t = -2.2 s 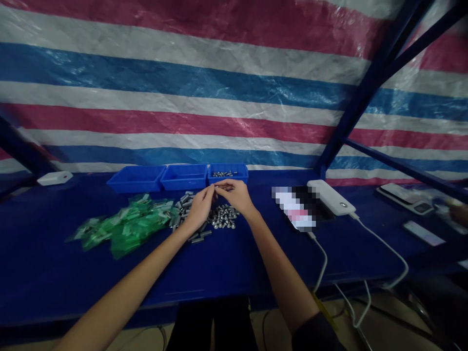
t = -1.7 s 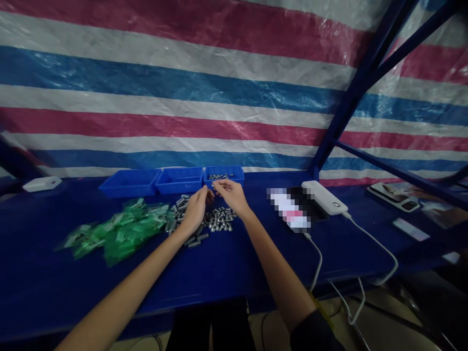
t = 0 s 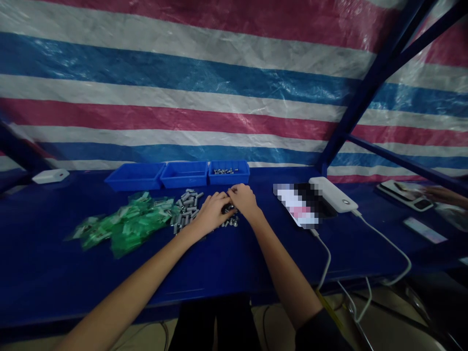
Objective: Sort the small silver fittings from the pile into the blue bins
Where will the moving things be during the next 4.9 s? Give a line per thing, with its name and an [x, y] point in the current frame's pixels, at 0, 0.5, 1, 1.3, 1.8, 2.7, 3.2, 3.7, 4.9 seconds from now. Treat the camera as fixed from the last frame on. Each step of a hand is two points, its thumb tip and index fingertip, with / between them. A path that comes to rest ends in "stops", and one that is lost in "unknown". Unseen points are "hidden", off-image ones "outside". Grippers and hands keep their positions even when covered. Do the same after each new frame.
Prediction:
small silver fitting: hidden [226, 189] [215, 181] [215, 182] [226, 173] hidden hidden hidden hidden
left hand: [235, 210]/[235, 207] [230, 201]/[230, 198] [214, 181]/[215, 183] [216, 183]/[220, 186] [234, 204]/[231, 201] [237, 214]/[236, 211] [236, 211]/[235, 211] [232, 206]/[232, 207] [223, 185]/[223, 189]
right hand: [230, 190]/[228, 194] [227, 184]/[226, 190] [216, 182]/[213, 181] [215, 183]/[214, 182] [227, 177]/[229, 168] [233, 194]/[233, 195] [232, 193]/[231, 194] [240, 195]/[244, 195] [223, 178]/[223, 174]

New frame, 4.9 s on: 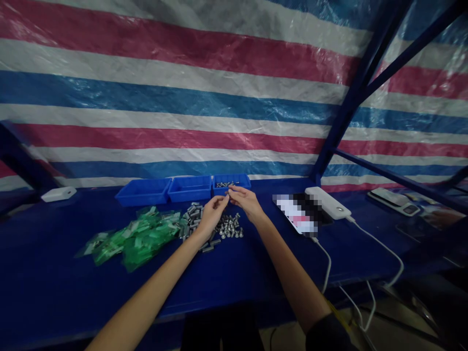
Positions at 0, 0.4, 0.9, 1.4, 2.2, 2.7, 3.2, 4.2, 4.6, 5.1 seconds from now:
small silver fitting: hidden hidden hidden hidden [231, 208] [227, 198] [226, 196] hidden hidden hidden
small silver fitting: hidden hidden hidden hidden hidden hidden hidden hidden [234, 211] [226, 196]
left hand: [229, 196]/[228, 201] [227, 197]/[227, 202] [227, 201]/[227, 203] [227, 213]/[227, 216] [229, 207]/[229, 208] [227, 199]/[224, 209] [222, 196]/[226, 207] [235, 217]/[233, 216] [234, 212]/[232, 212] [225, 195]/[226, 193]
right hand: [229, 191]/[228, 187] [228, 192]/[227, 192] [230, 192]/[229, 186] [233, 216]/[236, 215] [234, 214]/[232, 209] [225, 204]/[225, 197] [227, 196]/[226, 196] [235, 210]/[232, 211] [231, 206]/[230, 209] [225, 196]/[222, 196]

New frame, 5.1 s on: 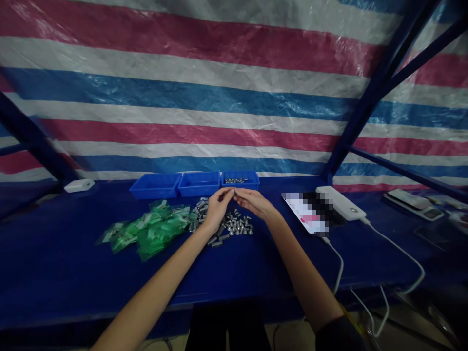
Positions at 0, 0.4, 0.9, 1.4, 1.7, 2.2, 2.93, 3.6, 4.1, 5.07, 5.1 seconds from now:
small silver fitting: hidden hidden hidden hidden hidden [241, 210] [234, 196] [243, 188] [245, 185] hidden hidden
left hand: [234, 190]/[235, 189] [235, 190]/[236, 192] [242, 208]/[236, 207] [240, 214]/[240, 210] [239, 212]/[240, 214] [238, 209]/[239, 212] [234, 193]/[233, 201] [241, 203]/[240, 205] [245, 214]/[247, 213] [229, 204]/[232, 202] [231, 205]/[233, 204]
right hand: [235, 191]/[231, 192] [235, 188]/[233, 192] [240, 191]/[240, 192] [241, 200]/[242, 200] [246, 219]/[244, 215] [242, 214]/[240, 212] [235, 197]/[234, 195] [242, 188]/[242, 188] [244, 185]/[244, 184] [238, 213]/[238, 208] [239, 212]/[239, 208]

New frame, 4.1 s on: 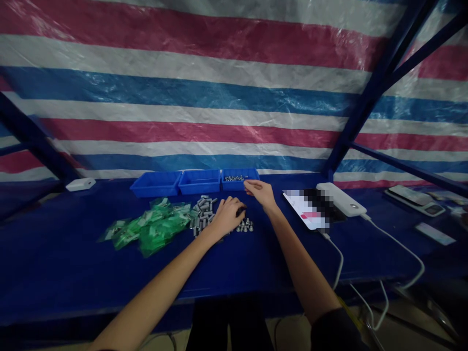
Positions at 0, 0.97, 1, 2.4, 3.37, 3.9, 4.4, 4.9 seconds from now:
small silver fitting: hidden hidden hidden [233, 192] [242, 191] [242, 179] hidden hidden
left hand: [245, 211]/[247, 210] [230, 202]/[232, 200] [231, 203]/[233, 201] [233, 192]/[232, 201] [244, 212]/[241, 210] [245, 217]/[246, 215] stops
right hand: [243, 182]/[244, 181] [238, 210]/[238, 206] [239, 209]/[239, 205] [234, 197]/[231, 190] [240, 188]/[241, 192] [242, 184]/[241, 177] [247, 184]/[244, 181] [247, 184]/[243, 181]

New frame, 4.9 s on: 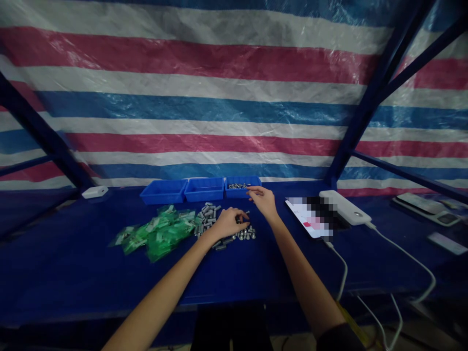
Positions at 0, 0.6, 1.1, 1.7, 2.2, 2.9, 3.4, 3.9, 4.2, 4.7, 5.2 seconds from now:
small silver fitting: hidden hidden hidden [235, 194] [235, 196] [240, 187] hidden hidden hidden hidden hidden
small silver fitting: hidden hidden hidden hidden hidden hidden hidden [241, 211] [239, 205] [236, 198] [233, 198]
left hand: [249, 224]/[249, 221] [249, 223]/[248, 226] [253, 226]/[253, 226] [233, 194]/[235, 192] [235, 197]/[236, 196] [228, 198]/[231, 196] [228, 200]/[230, 196] [228, 200]/[232, 198] [235, 202]/[235, 204] [236, 198]/[235, 206] [232, 197]/[233, 205]
right hand: [250, 192]/[246, 189] [250, 193]/[246, 189] [249, 192]/[245, 189] [236, 197]/[233, 197] [236, 196]/[235, 195] [242, 192]/[241, 182] [239, 215]/[237, 210] [242, 216]/[240, 210] [240, 210]/[238, 206] [237, 200]/[236, 196] [234, 200]/[232, 199]

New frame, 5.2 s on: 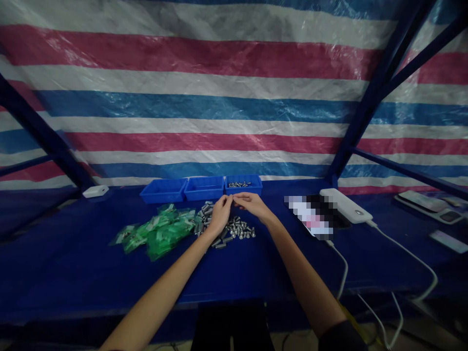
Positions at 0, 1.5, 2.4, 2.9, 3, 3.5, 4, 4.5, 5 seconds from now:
small silver fitting: [233, 197] [246, 191] [249, 187] [249, 188] [250, 188] [243, 190] hidden hidden hidden
right hand: [233, 199]/[231, 198] [245, 192]/[245, 190] [248, 189]/[248, 186] [250, 190]/[248, 188] [250, 190]/[248, 188] [244, 192]/[241, 190] [240, 215]/[237, 211] [240, 219]/[236, 213] [240, 220]/[236, 213]

